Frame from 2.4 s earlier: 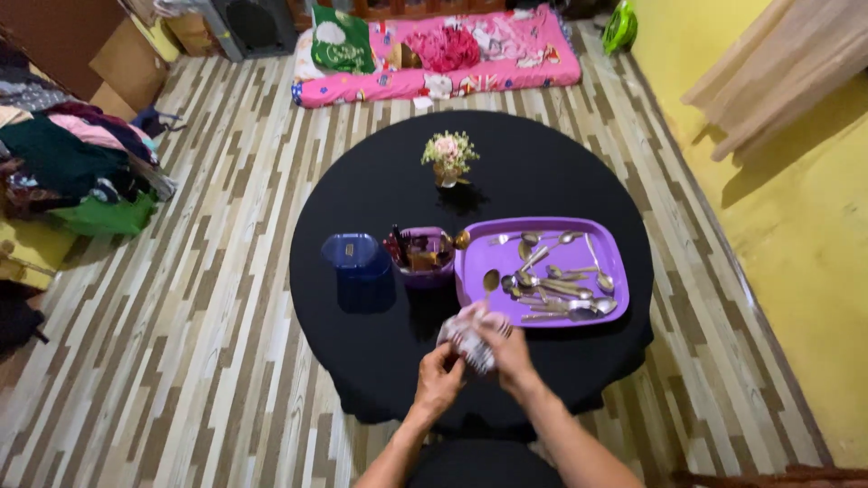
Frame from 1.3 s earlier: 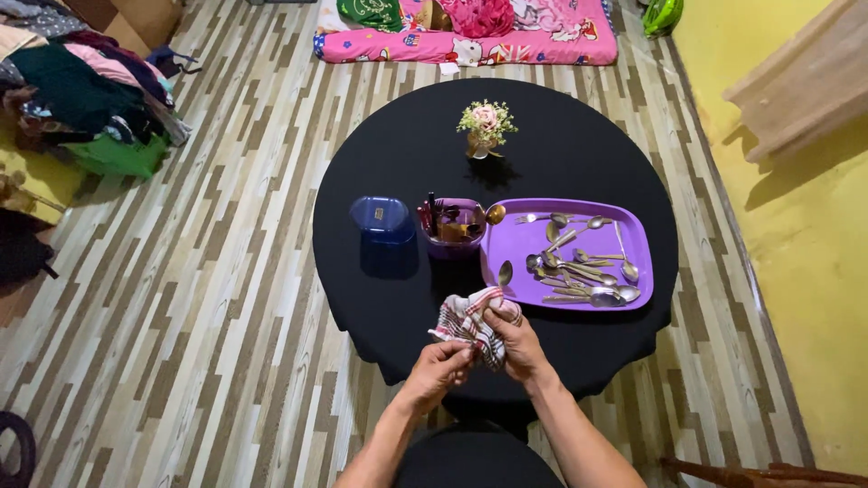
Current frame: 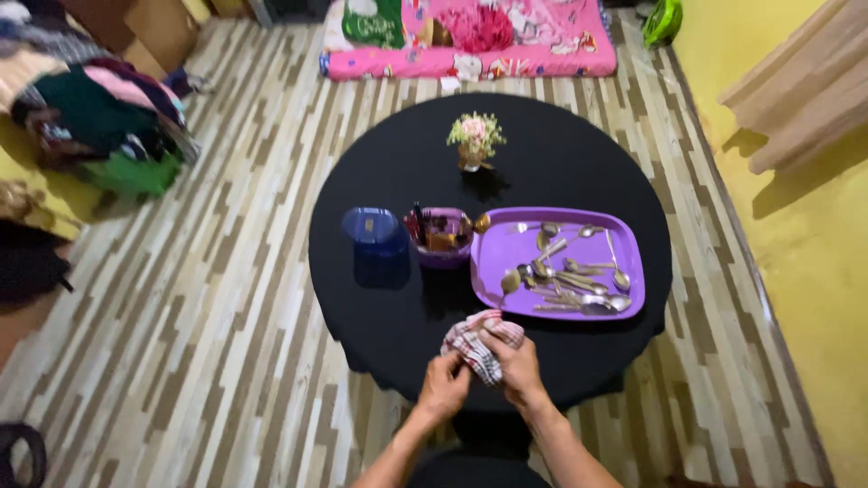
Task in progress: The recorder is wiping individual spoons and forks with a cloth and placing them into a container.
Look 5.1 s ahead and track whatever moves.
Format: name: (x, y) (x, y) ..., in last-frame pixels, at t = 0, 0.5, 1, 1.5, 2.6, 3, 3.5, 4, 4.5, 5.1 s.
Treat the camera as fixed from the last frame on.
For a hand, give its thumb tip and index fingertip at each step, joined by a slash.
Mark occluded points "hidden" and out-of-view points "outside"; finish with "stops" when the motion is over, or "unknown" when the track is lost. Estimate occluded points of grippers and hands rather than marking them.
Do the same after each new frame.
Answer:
plaid dish cloth: (479, 342) (481, 321) (468, 297) (458, 341) (474, 310) (497, 293) (521, 282) (487, 298) (481, 303) (459, 329)
small metal spoon: (507, 289) (508, 284) (487, 263) (450, 291) (459, 306) (463, 312) (458, 314) (471, 341) (465, 346) (480, 287)
left hand: (466, 368)/(472, 367) (471, 360)/(471, 366) (453, 344)/(453, 351) (443, 313)/(448, 308) (458, 339)/(461, 337) (449, 332)/(461, 340) (449, 334)/(462, 340) (465, 352)/(472, 361) (463, 354)/(470, 365) (456, 356)/(461, 367)
right hand: (486, 338)/(486, 329) (494, 314)/(493, 307) (474, 288)/(473, 281) (449, 341)/(446, 335) (472, 293)/(480, 289) (522, 274)/(503, 260) (521, 277)/(529, 275) (479, 293)/(486, 288) (469, 296)/(478, 294) (456, 328)/(466, 327)

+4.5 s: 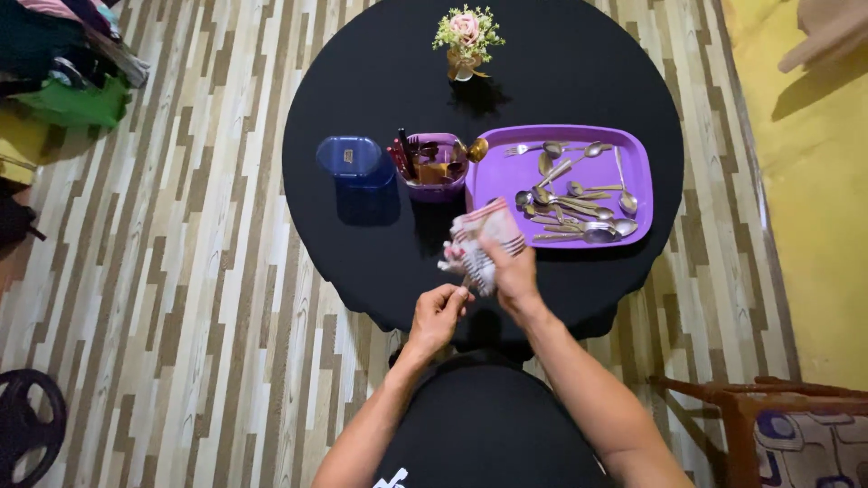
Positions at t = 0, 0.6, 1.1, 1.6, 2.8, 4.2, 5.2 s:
plaid dish cloth: (481, 241) (457, 268) (462, 271) (480, 289) (481, 241) (454, 265) (454, 248)
small metal spoon: (465, 285) (480, 220) (473, 213) (443, 232) hidden (481, 216) (484, 206)
left hand: (462, 293)/(470, 304) (456, 295)/(461, 306) (437, 285)/(440, 291) (449, 239)/(457, 240) (474, 277)/(480, 277) (450, 284)/(454, 280) (452, 272)/(456, 277)
right hand: (468, 234)/(478, 231) (455, 268)/(465, 265) (456, 275)/(463, 270) (476, 301)/(485, 297) (484, 241)/(490, 230) (450, 262)/(459, 258) (458, 245)/(463, 239)

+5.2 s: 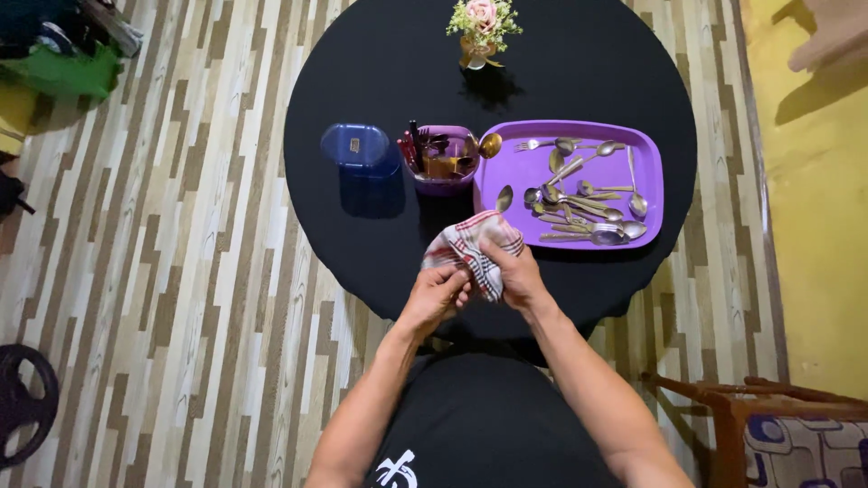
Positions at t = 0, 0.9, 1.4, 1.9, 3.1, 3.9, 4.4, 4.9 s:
plaid dish cloth: (472, 251) (469, 263) (476, 279) (473, 241) (469, 275) stops
small metal spoon: (502, 206) (487, 200) (450, 210) hidden hidden hidden hidden hidden
left hand: (465, 272)/(469, 278) (452, 282)/(452, 294) (453, 221)/(464, 223) (457, 267)/(462, 271) (417, 182)/(409, 156) (420, 156)/(424, 147) (426, 188)/(404, 152) (515, 222)/(511, 204)
right hand: (475, 246)/(480, 240) (455, 258)/(464, 250) (470, 289)/(469, 279) (456, 226)/(466, 226) (448, 137)/(437, 130) (436, 153)/(434, 142) (477, 198)/(479, 179) (559, 231)/(562, 218)

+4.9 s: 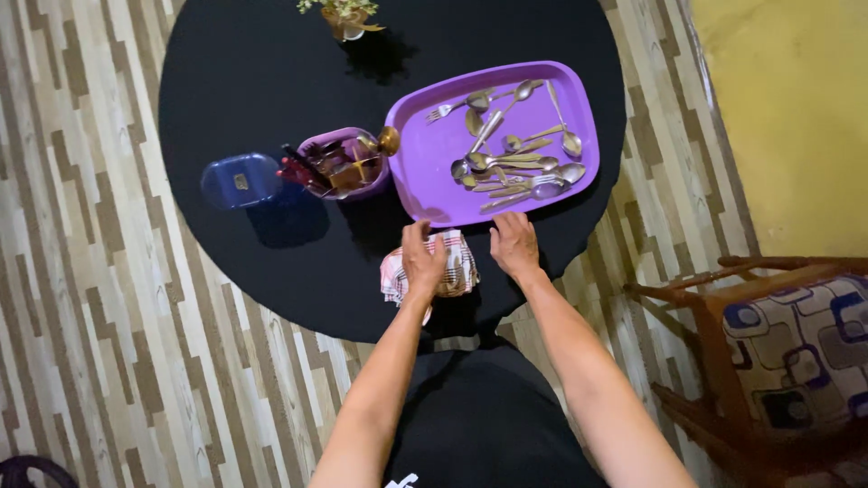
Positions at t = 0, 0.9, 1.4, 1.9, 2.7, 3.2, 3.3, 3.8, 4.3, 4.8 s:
plaid dish cloth: (437, 271) (437, 271) (437, 271) (432, 269) (426, 245) (435, 236) (434, 248) (429, 257) (431, 268) (437, 315)
large metal spoon: (530, 195) (530, 195) (531, 189) (386, 278) (393, 245) (399, 217) (407, 220) (363, 194) (363, 247) (363, 256)
left hand: (441, 237)/(431, 221) (530, 178)/(532, 179) (510, 184)/(510, 183) (373, 310)/(376, 306) (383, 349)/(386, 348) (417, 296)/(407, 288) (421, 307)/(410, 297) (372, 287)/(383, 283) (398, 328)/(369, 319) (396, 332)/(375, 313)
right hand: (491, 230)/(489, 216) (568, 166)/(574, 159) (565, 159)/(573, 136) (417, 295)/(416, 280) (407, 279)/(416, 266) (440, 317)/(437, 296) (464, 301)/(469, 252) (450, 285)/(438, 277) (437, 321)/(483, 233) (417, 373)/(417, 344)

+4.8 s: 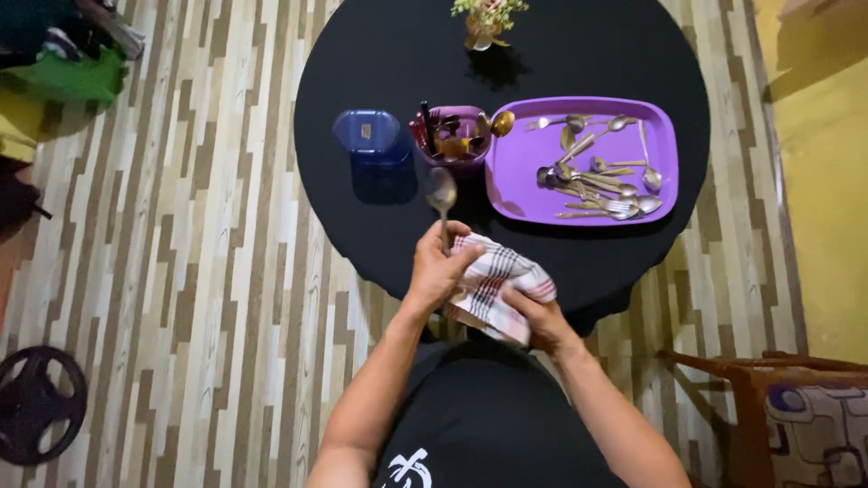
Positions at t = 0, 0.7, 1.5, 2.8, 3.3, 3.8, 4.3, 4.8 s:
plaid dish cloth: (495, 286) (501, 239) (498, 258) (502, 258) (495, 284) (516, 287) (501, 255) (495, 238)
large metal spoon: (443, 214) (480, 218) (520, 222) (524, 214) (503, 224) (452, 221) hidden hidden
left hand: (486, 253)/(470, 234) (495, 262)/(498, 274) (499, 264)/(510, 281) (484, 292)/(486, 313) (477, 241)/(481, 235) (454, 218)/(464, 222) (490, 272)/(499, 279) (494, 261)/(495, 261)
right hand: (495, 294)/(496, 276) (508, 232)/(510, 223) (505, 236)/(507, 251) (510, 230)/(513, 237) (485, 259)/(491, 266) (519, 275)/(520, 280) (486, 234)/(494, 229) (480, 232)/(495, 224)

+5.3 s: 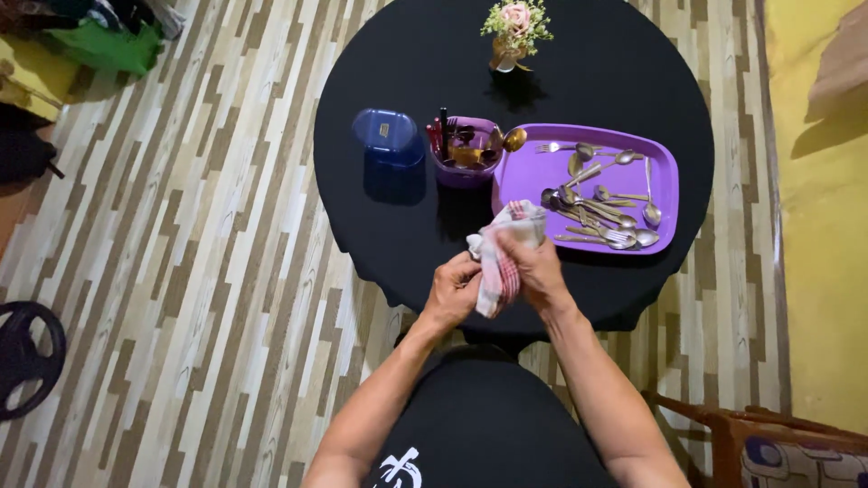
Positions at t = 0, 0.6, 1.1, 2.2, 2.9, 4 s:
plaid dish cloth: (503, 253) (494, 251) (503, 252) (492, 255) (517, 232) (560, 231)
large metal spoon: hidden hidden (525, 212) (486, 196) hidden hidden
left hand: (490, 273)/(496, 276) (483, 268)/(484, 268) (480, 282)/(486, 280) (488, 212)/(492, 214) (498, 244)/(497, 253) (542, 261)/(545, 280)
right hand: (487, 234)/(501, 228) (486, 235)/(497, 235) (511, 238)/(511, 233) (481, 256)/(482, 245) (515, 207)/(520, 215) (555, 218)/(562, 226)

